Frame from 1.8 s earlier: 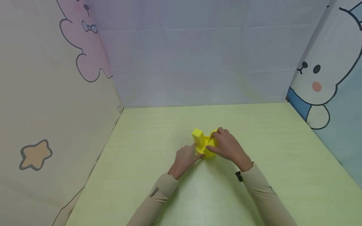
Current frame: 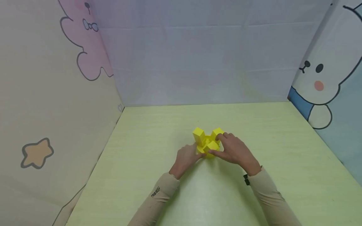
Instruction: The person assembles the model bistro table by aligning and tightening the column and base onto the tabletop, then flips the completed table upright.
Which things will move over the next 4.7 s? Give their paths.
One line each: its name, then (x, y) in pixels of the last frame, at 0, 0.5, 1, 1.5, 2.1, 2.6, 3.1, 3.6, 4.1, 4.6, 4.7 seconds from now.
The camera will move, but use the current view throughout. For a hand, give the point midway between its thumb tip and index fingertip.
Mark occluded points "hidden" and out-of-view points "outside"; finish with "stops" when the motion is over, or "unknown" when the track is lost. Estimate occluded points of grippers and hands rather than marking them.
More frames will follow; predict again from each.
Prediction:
right hand: (213, 148) (210, 148) (206, 147) (206, 146) (210, 145) (210, 142) (213, 144) (214, 150) (213, 153) (212, 149) (212, 150)

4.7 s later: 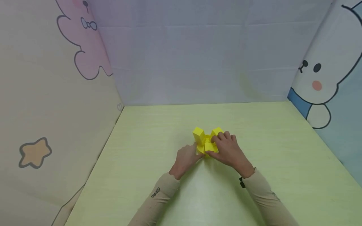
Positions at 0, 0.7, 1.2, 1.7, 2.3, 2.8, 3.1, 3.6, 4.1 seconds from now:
yellow square table leg: (209, 148) (208, 147) (209, 149) (209, 149) (209, 149) (210, 145) (211, 138) (210, 130) (210, 131)
left hand: (200, 152) (199, 153) (197, 148) (199, 147) (199, 148) (201, 149) (202, 149) (196, 147) (199, 145)
right hand: (210, 149) (210, 148) (226, 143) (218, 149) (215, 151) (217, 154) (218, 154) (223, 150) (221, 148)

